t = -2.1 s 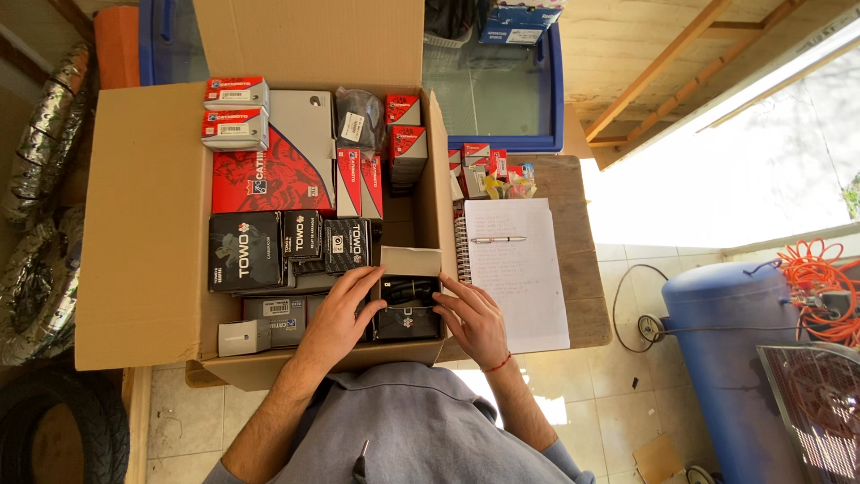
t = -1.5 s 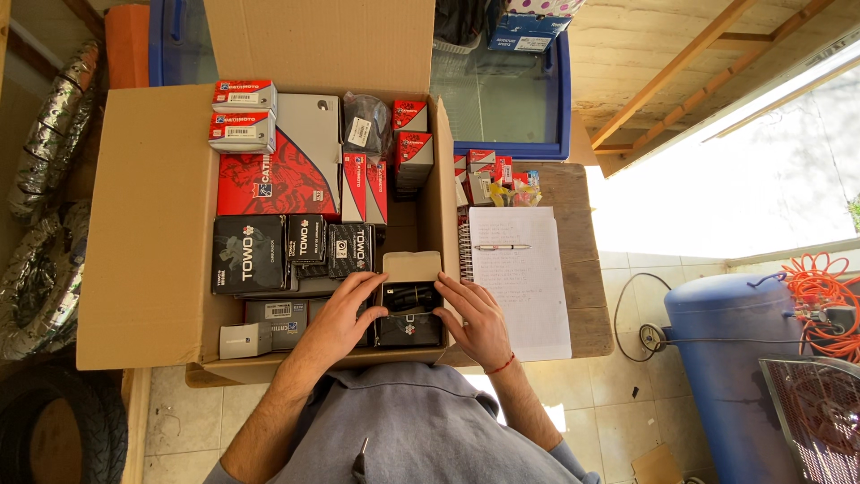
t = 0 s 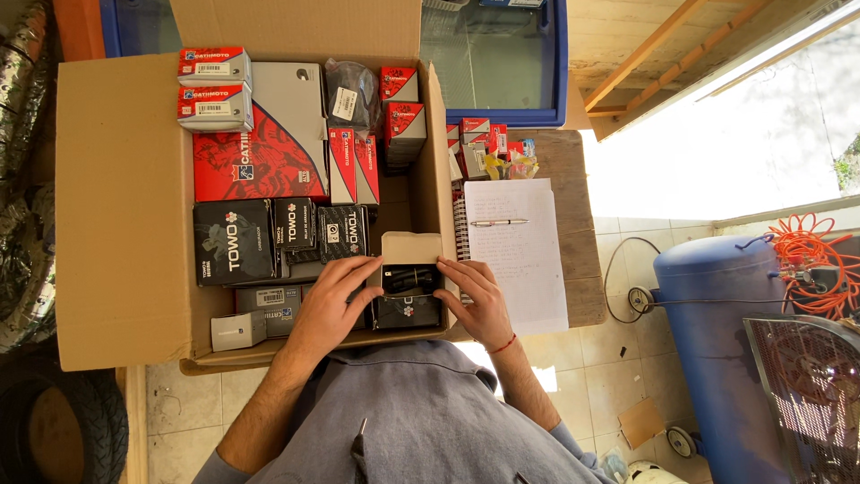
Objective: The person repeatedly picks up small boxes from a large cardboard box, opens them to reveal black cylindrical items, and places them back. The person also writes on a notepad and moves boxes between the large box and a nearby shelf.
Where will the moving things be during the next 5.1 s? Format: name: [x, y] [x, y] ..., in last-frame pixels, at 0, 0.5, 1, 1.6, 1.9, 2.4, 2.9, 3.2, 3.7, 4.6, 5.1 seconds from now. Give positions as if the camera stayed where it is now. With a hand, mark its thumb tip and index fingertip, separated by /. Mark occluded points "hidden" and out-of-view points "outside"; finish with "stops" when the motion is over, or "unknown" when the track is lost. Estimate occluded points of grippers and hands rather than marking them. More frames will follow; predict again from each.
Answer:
left hand: [380, 289]/[382, 258] [361, 293]/[367, 281] [383, 305]/[390, 284] [378, 306]/[389, 282] [379, 305]/[391, 282] [381, 307]/[393, 283] [372, 243]/[386, 228] [390, 251]/[400, 242] [393, 280]/[397, 274] [388, 286]/[390, 286] [387, 287]/[389, 286]
right hand: [434, 291]/[437, 264] [434, 292]/[435, 266] [433, 290]/[436, 263] [443, 302]/[463, 271] [432, 308]/[444, 279] [438, 299]/[435, 283] [439, 301]/[437, 284] [440, 307]/[441, 287] [451, 292]/[452, 271] [441, 287]/[441, 285] [440, 289]/[439, 286]

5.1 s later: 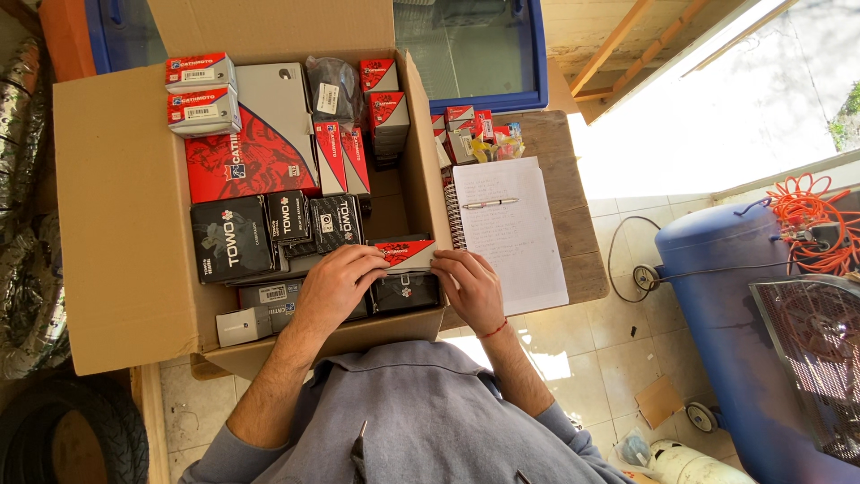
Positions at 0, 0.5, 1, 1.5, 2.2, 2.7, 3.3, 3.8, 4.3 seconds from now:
small red and gray parts box: [404, 255] [404, 256] [406, 258] [407, 258] [408, 260] [411, 259] [409, 262] [410, 271] [415, 278]
left hand: [383, 270]/[384, 268] [383, 273]/[382, 274] [384, 278]/[382, 277] [382, 278]/[383, 275] [385, 278]/[385, 276] [390, 276]/[392, 267] [389, 285]/[392, 242] [389, 292]/[399, 256] [397, 279]/[395, 247]
right hand: [435, 267]/[433, 264] [435, 271]/[432, 267] [434, 274]/[431, 269] [434, 273]/[434, 268] [434, 275]/[436, 270] [434, 276]/[437, 270] [432, 278]/[435, 273] [431, 286]/[435, 280] [435, 292]/[438, 264]

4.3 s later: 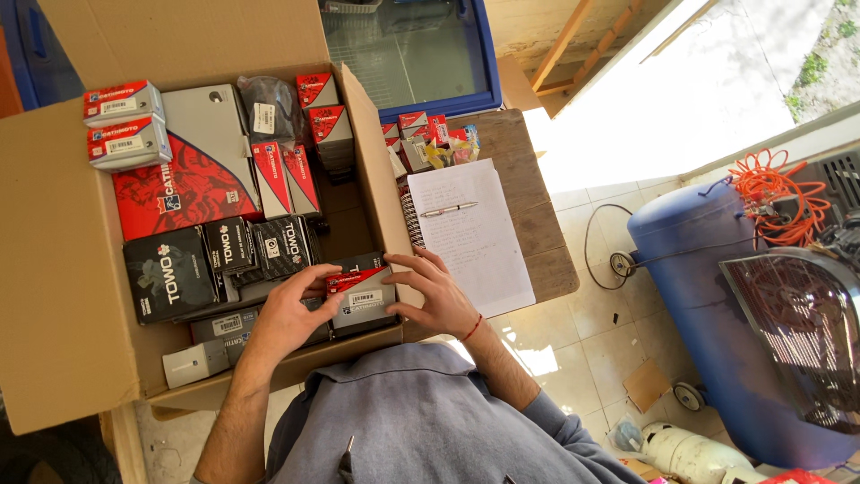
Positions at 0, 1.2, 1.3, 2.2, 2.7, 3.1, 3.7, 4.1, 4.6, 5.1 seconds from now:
silver pen: [449, 208] [449, 208] [449, 208] [449, 208] [449, 208] [449, 208] [450, 213] [449, 216] [449, 218] [471, 191]
left hand: [343, 299]/[340, 266] [360, 321]/[335, 258] [359, 321]/[336, 258] [358, 312]/[357, 288] [372, 320]/[348, 263] [369, 322]/[351, 265] [378, 291]/[363, 253] [467, 272]/[465, 254] [460, 294]/[452, 249] [459, 301]/[450, 249]
right hand: [382, 309]/[383, 280] [385, 314]/[374, 267] [385, 314]/[374, 268] [394, 316]/[388, 262] [459, 256]/[457, 235] [469, 217]/[465, 201] [465, 213]/[459, 207] [464, 215]/[458, 210] [464, 217]/[458, 212] [475, 201]/[473, 195]

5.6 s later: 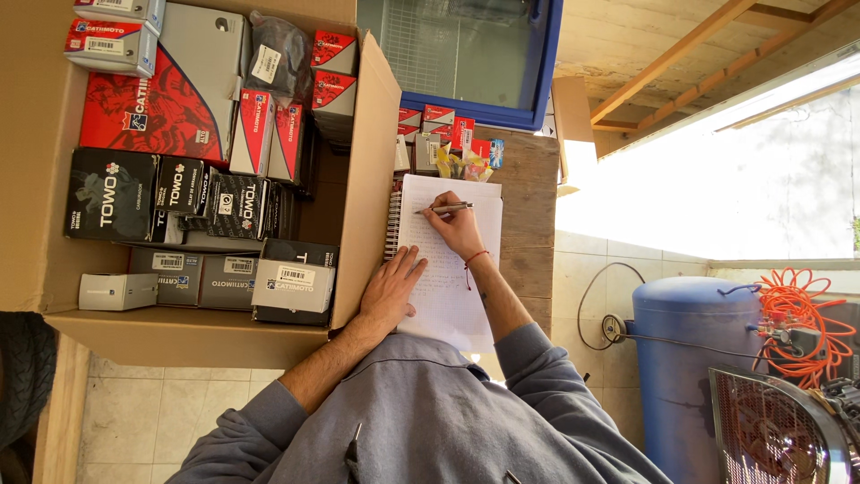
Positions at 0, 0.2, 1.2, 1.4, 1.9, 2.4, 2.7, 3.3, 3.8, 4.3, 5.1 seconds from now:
silver pen: [446, 208] [439, 204] [435, 209] [436, 206] [467, 194] [441, 228] [431, 223] [435, 223] stops
left hand: [413, 315]/[424, 261] [413, 316]/[424, 261] [414, 317]/[424, 261] [414, 317]/[424, 262] [412, 317]/[423, 263] [413, 316]/[424, 261] [413, 317]/[424, 262] [412, 317]/[424, 264] [430, 311]/[430, 262] [323, 303]/[324, 251] [276, 319]/[283, 279]
right hand: [422, 211]/[433, 207] [417, 209]/[424, 205] [412, 217]/[417, 211] [413, 215]/[417, 209] [453, 213]/[457, 206] [458, 237]/[459, 229] [446, 228]/[445, 218] [454, 228]/[454, 216] [449, 251]/[449, 239] [415, 280]/[411, 268] [301, 318]/[317, 271]

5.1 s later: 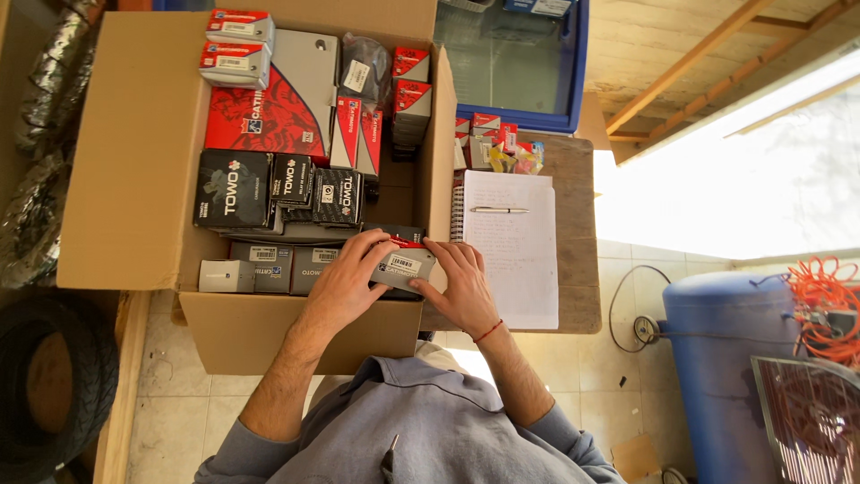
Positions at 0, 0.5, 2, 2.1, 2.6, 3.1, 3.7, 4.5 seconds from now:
small red and gray parts box: [400, 268] [393, 269] [281, 244] [275, 244] [215, 239] [209, 241] [210, 244] [207, 238]
left hand: [385, 288]/[395, 249] [383, 292]/[380, 237] [265, 263]/[259, 220] [258, 263]/[252, 218] [146, 197]/[161, 181] [132, 198]/[145, 183] [141, 205]/[155, 190] [141, 203]/[155, 191]
right hand: [412, 283]/[424, 240] [406, 292]/[419, 247] [315, 267]/[311, 225] [311, 268]/[307, 227] [241, 261]/[232, 221] [232, 261]/[212, 226] [224, 262]/[213, 230] [222, 260]/[215, 224]

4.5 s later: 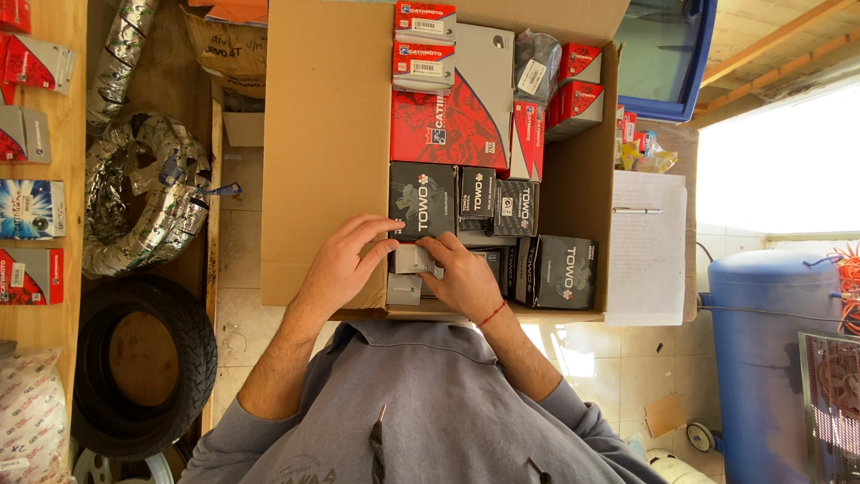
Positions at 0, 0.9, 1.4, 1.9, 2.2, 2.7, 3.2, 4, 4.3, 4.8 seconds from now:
left hand: [397, 240]/[403, 225] [402, 242]/[410, 225] [412, 246]/[419, 230] [422, 247]/[431, 230] [438, 245]/[449, 230] [483, 278]/[494, 266] [506, 281]/[509, 276] [537, 281]/[537, 274] [538, 283]/[539, 274] [545, 290]/[547, 283]
right hand: [425, 280]/[419, 244] [417, 287]/[427, 264] [411, 289]/[422, 261] [440, 286]/[435, 257] [481, 281]/[476, 259] [552, 294]/[553, 280] [557, 311]/[559, 283] [577, 300]/[580, 269] [576, 298]/[580, 270] [580, 294]/[580, 269]

